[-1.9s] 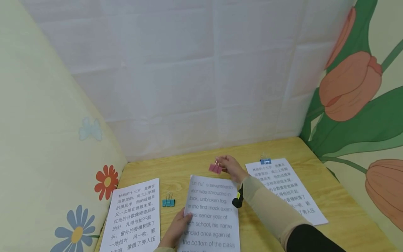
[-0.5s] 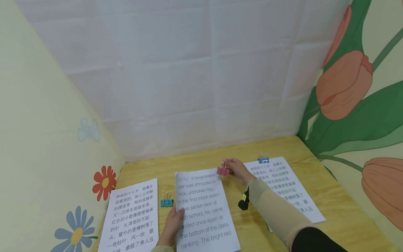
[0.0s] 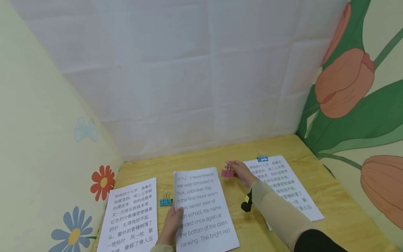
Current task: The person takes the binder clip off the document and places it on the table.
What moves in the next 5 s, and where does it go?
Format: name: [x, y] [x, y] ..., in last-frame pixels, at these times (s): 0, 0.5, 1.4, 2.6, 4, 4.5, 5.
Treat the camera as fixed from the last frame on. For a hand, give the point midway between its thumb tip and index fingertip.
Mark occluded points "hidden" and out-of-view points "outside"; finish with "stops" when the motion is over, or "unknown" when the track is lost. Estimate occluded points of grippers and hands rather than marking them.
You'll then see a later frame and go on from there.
pink binder clip: [227, 173] [230, 177] [231, 183] [233, 186] stops
right hand: [220, 164] [221, 167] [221, 172] [222, 175] stops

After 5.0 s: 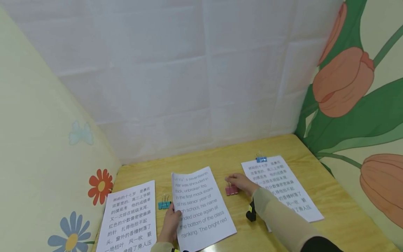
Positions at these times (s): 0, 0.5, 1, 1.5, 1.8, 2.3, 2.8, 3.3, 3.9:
right hand: [220, 179] [222, 177] [222, 177] [223, 176] [222, 177] [222, 177] [222, 177] [225, 176] [229, 173]

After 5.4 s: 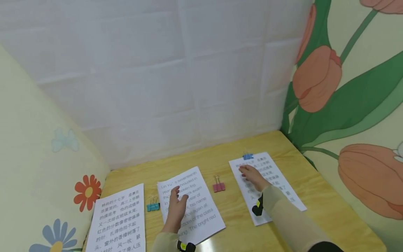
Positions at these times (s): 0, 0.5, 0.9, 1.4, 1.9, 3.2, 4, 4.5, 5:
left hand: [176, 190] [187, 190] [197, 191] [203, 194] [208, 196] [220, 196] [224, 195] [226, 193] [229, 192]
right hand: [233, 168] [239, 169] [242, 170] [244, 170] [245, 171] [260, 168] [268, 170] stops

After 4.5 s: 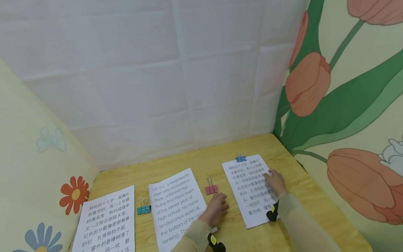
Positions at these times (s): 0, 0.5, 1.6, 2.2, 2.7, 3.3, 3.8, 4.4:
blue binder clip: [241, 158] [241, 158] [241, 158] [241, 158] [239, 151] [231, 151] [223, 153] [215, 156]
document with Chinese text: [256, 189] [256, 189] [253, 187] [253, 187] [250, 186] [244, 186] [238, 190] [232, 199]
left hand: [219, 195] [222, 195] [239, 195] [236, 195] [229, 195] [221, 199] [213, 189] [201, 178]
right hand: [261, 173] [261, 173] [263, 174] [263, 174] [259, 172] [252, 172] [246, 173] [243, 178]

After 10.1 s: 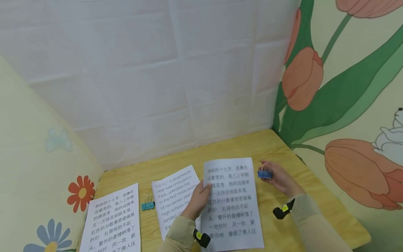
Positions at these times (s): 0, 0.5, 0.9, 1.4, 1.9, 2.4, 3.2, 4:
blue binder clip: [264, 174] [265, 186] [262, 187] [274, 184] [278, 186] [276, 183] [271, 181] [275, 182]
document with Chinese text: [231, 202] [230, 201] [230, 202] [233, 202] [234, 202] [235, 202] [237, 202] [243, 201]
left hand: [205, 180] [204, 179] [204, 180] [206, 181] [207, 180] [207, 181] [208, 180] [216, 179]
right hand: [255, 162] [247, 176] [247, 177] [264, 175] [270, 176] [268, 173] [265, 171] [269, 172]

